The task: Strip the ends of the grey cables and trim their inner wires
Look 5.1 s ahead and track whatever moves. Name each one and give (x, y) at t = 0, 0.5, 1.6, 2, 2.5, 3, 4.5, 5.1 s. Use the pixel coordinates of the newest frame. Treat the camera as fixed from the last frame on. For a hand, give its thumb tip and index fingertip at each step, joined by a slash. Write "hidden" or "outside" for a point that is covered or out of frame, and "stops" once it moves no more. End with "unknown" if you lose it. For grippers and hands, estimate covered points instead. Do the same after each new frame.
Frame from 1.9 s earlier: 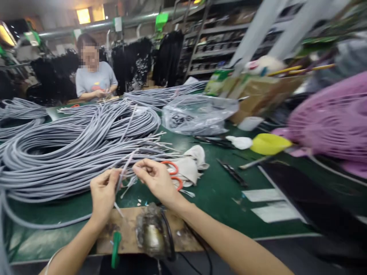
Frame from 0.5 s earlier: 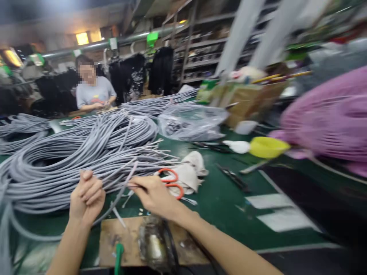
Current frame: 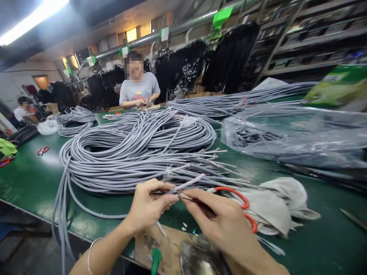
grey cable: (175, 190) (185, 202) (188, 216) (187, 209) (174, 200) (159, 192) (164, 196) (175, 194)
left hand: (186, 197)/(181, 193) (187, 207)/(189, 200) (192, 222)/(182, 223) (184, 207)/(178, 218) (168, 190)/(168, 206) (137, 163)/(139, 173) (170, 186)/(169, 206) (172, 200)/(176, 208)
right hand: (184, 194)/(179, 202) (197, 181)/(188, 182) (195, 175)/(192, 178) (189, 183)/(186, 187) (177, 200)/(172, 197) (177, 195)/(172, 195) (176, 192)/(170, 193) (178, 189)/(176, 191)

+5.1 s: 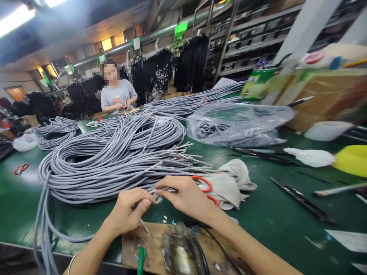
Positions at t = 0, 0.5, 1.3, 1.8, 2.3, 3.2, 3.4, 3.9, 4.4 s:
grey cable: (153, 194) (154, 198) (151, 196) (151, 194) (151, 195) (146, 192) (147, 191) (128, 179) (143, 196)
thin dark pick tool: (169, 189) (170, 193) (173, 199) (174, 203) (165, 211) (158, 220) (156, 221) (160, 220) (178, 200)
left hand: (149, 200)/(155, 206) (152, 199)/(156, 208) (145, 190)/(150, 205) (150, 196)/(155, 196) (145, 195)/(149, 198) (145, 189)/(149, 190) (149, 189)/(149, 195) (136, 182)/(132, 188) (136, 186)/(137, 194)
right hand: (155, 188)/(154, 191) (172, 179)/(169, 179) (171, 183)/(161, 188) (169, 188)/(161, 191) (151, 200)/(147, 206) (156, 209)/(147, 218) (155, 211)/(146, 220) (156, 205)/(153, 214) (159, 190)/(158, 194)

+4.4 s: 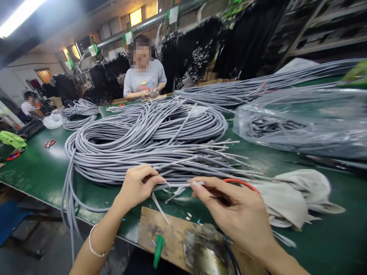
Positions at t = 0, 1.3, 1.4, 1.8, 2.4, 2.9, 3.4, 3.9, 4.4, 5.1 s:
grey cable: (170, 186) (188, 196) (192, 198) (188, 196) (182, 201) (181, 194) (180, 188) stops
left hand: (161, 174)/(161, 183) (197, 202)/(198, 189) (196, 204)/(199, 195) (186, 199)/(184, 202) (189, 202)/(189, 208) (178, 191)/(184, 195) (172, 184)/(181, 186) (170, 183)/(177, 183) stops
right hand: (193, 183)/(190, 187) (198, 184)/(193, 198) (197, 184)/(201, 207) (189, 184)/(196, 201) (180, 193)/(198, 211) (179, 187)/(199, 206) (183, 184)/(191, 198) (199, 181)/(197, 187) (199, 182)/(196, 188) (193, 182)/(194, 191)

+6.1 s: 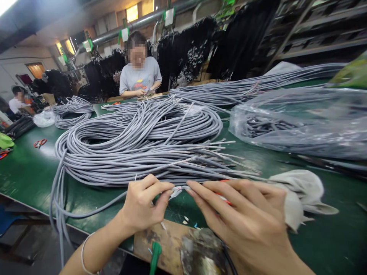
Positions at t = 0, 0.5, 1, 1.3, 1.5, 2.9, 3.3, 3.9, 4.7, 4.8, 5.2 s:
grey cable: (178, 188) (177, 188) (172, 189) (179, 193) (177, 190) (136, 207) (173, 187) (166, 187) (178, 205) (173, 197) (162, 181)
strip of white cable wrapping: hidden hidden hidden hidden hidden hidden hidden hidden (185, 195) (185, 190) (182, 185)
left hand: (169, 188)/(175, 189) (170, 189)/(176, 189) (169, 187)/(175, 194) (177, 191)/(180, 205) (173, 189)/(175, 196) (191, 216)/(190, 215) (170, 185)/(173, 201) (165, 191)/(165, 199) (176, 204)/(177, 213) (170, 193)/(173, 203) (161, 182)/(167, 178)
right hand: (194, 189)/(189, 186) (191, 189)/(187, 189) (185, 194)/(179, 186) (183, 190)/(183, 198) (182, 187)/(183, 195) unknown

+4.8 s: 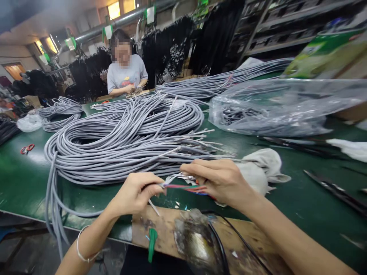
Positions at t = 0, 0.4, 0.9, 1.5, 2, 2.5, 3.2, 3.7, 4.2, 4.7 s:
grey cable: (165, 186) (154, 172) (153, 175) (152, 179) (153, 180) (155, 180) (155, 173) (151, 170) (145, 167) (153, 176)
red-handled scissors: (202, 189) (202, 189) (220, 179) (177, 195) (176, 194) (192, 186) (180, 169) (172, 172) (187, 183) (169, 191)
strip of white cable wrapping: (174, 177) (173, 171) (173, 161) (179, 204) (145, 182) (165, 191) (211, 211) (169, 232) stops
left hand: (162, 181)/(165, 191) (153, 174)/(158, 169) (149, 174)/(156, 179) (150, 179)/(158, 198) (149, 182)/(160, 200) (148, 180)/(162, 197) (164, 174)/(164, 165) (152, 172)/(151, 169) (144, 169)/(151, 178) (149, 178)/(158, 190)
right hand: (190, 168)/(176, 175) (176, 193)/(169, 182) (225, 176)/(211, 173) (170, 189)/(176, 189) (164, 191)/(173, 189) (176, 172)/(195, 182) (157, 169)/(173, 172) (157, 170)/(167, 175) (169, 173)/(181, 179) (159, 182)/(173, 188)

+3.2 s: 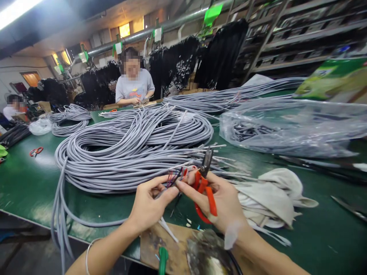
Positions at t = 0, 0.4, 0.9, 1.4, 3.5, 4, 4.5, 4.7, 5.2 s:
grey cable: (167, 187) (164, 183) (158, 180) (166, 189) hidden hidden hidden hidden hidden
grey cable: hidden hidden hidden hidden (102, 145) (151, 173) (262, 238) (182, 187) (182, 190)
red-handled scissors: (204, 187) (192, 188) (208, 202) (189, 209) (191, 210) (228, 195) (224, 195) (237, 194) (237, 194)
thin dark pick tool: (175, 205) (175, 205) (175, 205) (175, 205) (175, 205) (175, 205) (188, 198) (194, 194) (215, 181)
strip of white cable wrapping: (231, 235) (182, 255) stops
left hand: (178, 189)/(176, 179) (167, 186)/(163, 182) (157, 182)/(164, 191) (162, 191)/(172, 206) (38, 153)/(48, 150) unknown
right hand: (172, 183)/(188, 187) (170, 184)/(181, 190) (183, 188)/(196, 196) (173, 197)/(186, 205) (185, 206)/(182, 209) (229, 189)/(221, 194) (219, 193)/(217, 197) (186, 199)/(182, 202) (195, 183)/(192, 186)

